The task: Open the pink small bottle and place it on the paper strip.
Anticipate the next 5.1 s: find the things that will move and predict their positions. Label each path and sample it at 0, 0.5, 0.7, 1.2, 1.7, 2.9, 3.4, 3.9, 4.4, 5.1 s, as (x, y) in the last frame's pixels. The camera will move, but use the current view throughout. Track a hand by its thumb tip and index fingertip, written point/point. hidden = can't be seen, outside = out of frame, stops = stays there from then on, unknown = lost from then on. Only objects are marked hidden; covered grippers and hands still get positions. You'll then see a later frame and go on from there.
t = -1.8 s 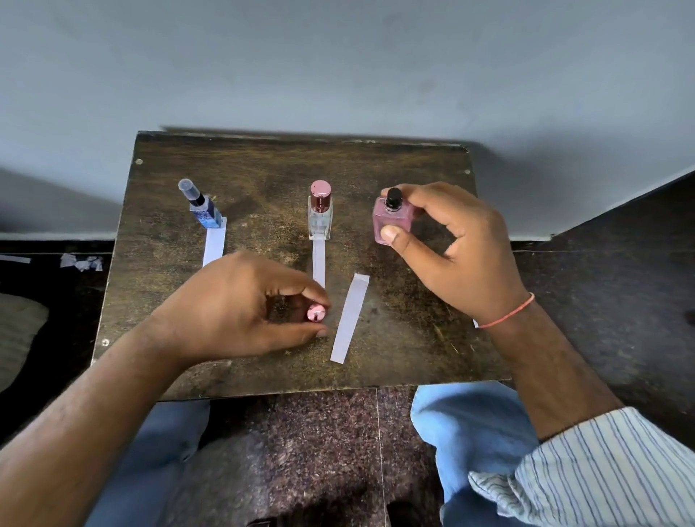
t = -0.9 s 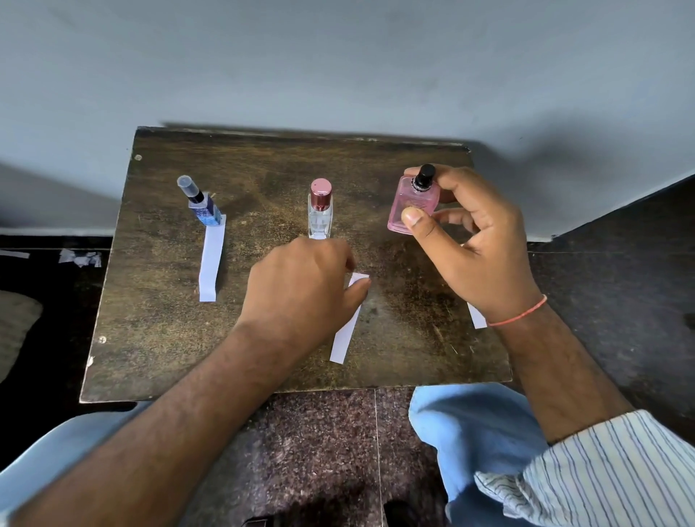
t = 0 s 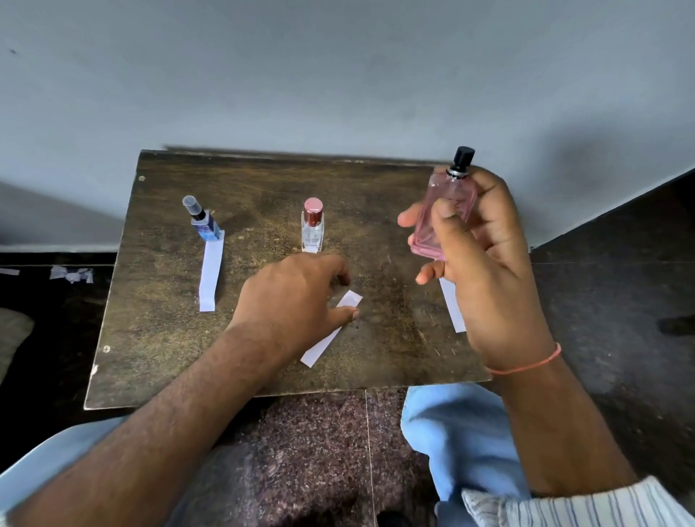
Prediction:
pink perfume bottle: (443, 211) (411, 251) (421, 243) (416, 240) (426, 253) (425, 255) (429, 255) (429, 248) (436, 242) (436, 231)
white paper strip: (330, 329) (354, 303) (359, 282) (363, 294) (366, 277) (364, 276) (365, 278) (365, 277) (373, 275) (408, 274)
left hand: (363, 304)/(348, 277) (371, 279)/(351, 285) (366, 263)/(351, 275) (363, 279)/(352, 292) (371, 262)/(372, 253) (370, 263)/(371, 228) (370, 264)/(371, 230) (369, 262)/(369, 229) (346, 259)/(340, 245) (294, 357)/(309, 295)
right hand: (442, 211)/(441, 183) (421, 219)/(386, 231) (386, 236)/(398, 235) (372, 257)/(391, 241) (448, 199)/(389, 242) (401, 225)/(401, 269) (404, 223)/(401, 271) (384, 240)/(400, 253) (389, 253)/(414, 248) (410, 245)/(420, 239)

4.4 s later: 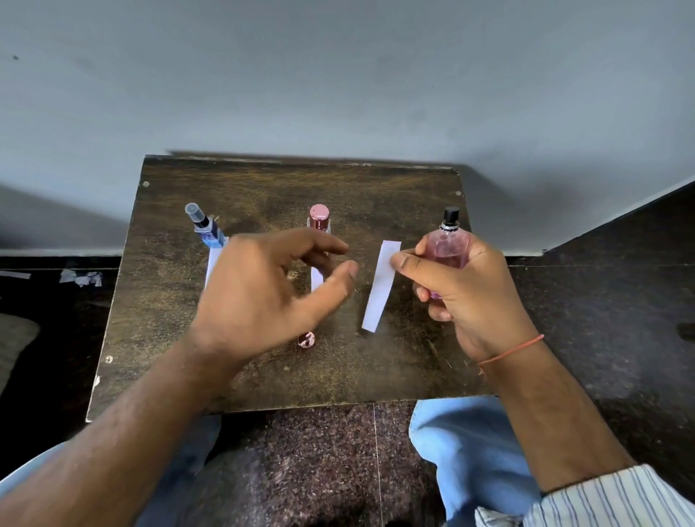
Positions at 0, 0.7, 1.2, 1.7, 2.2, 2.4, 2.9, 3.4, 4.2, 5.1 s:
pink perfume bottle: (447, 250) (447, 236) (450, 235) (456, 239) (442, 263) (430, 271) (430, 269) (420, 262) (446, 218) (428, 234)
metallic pink bottle cap: (306, 339) (306, 339) (315, 341) (366, 312) (392, 241) (401, 248) (413, 262) (397, 241) (465, 191) (446, 216)
white paper strip: (381, 286) (418, 282) stops
left hand: (353, 268)/(347, 254) (299, 370)/(314, 304) (324, 360)/(330, 333) (360, 328)/(362, 300) (386, 252)/(376, 230) (400, 254)/(389, 233) (409, 272)/(404, 245) (404, 276)/(394, 233) (423, 354)/(423, 297) (425, 352)/(429, 299)
right hand: (398, 261)/(424, 256) (420, 251)/(430, 245) (423, 249)/(434, 240) (427, 250)/(441, 242) (409, 270)/(426, 260) (399, 277)/(414, 264) (402, 277)/(409, 259) (404, 278)/(407, 245) (445, 226)/(452, 203) (438, 244)/(438, 210)

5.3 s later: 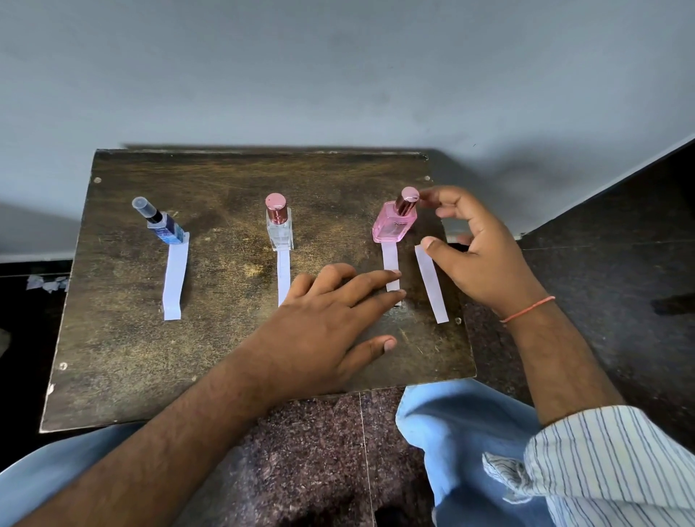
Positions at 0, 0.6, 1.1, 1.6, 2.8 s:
left hand: (394, 337)/(404, 285) (403, 339)/(420, 296) (413, 337)/(426, 296) (412, 334)/(425, 295) (409, 333)/(423, 293)
right hand: (426, 242)/(420, 201) (440, 307)/(425, 249) (440, 306)/(430, 247) (444, 300)/(435, 242) (443, 300)/(439, 246)

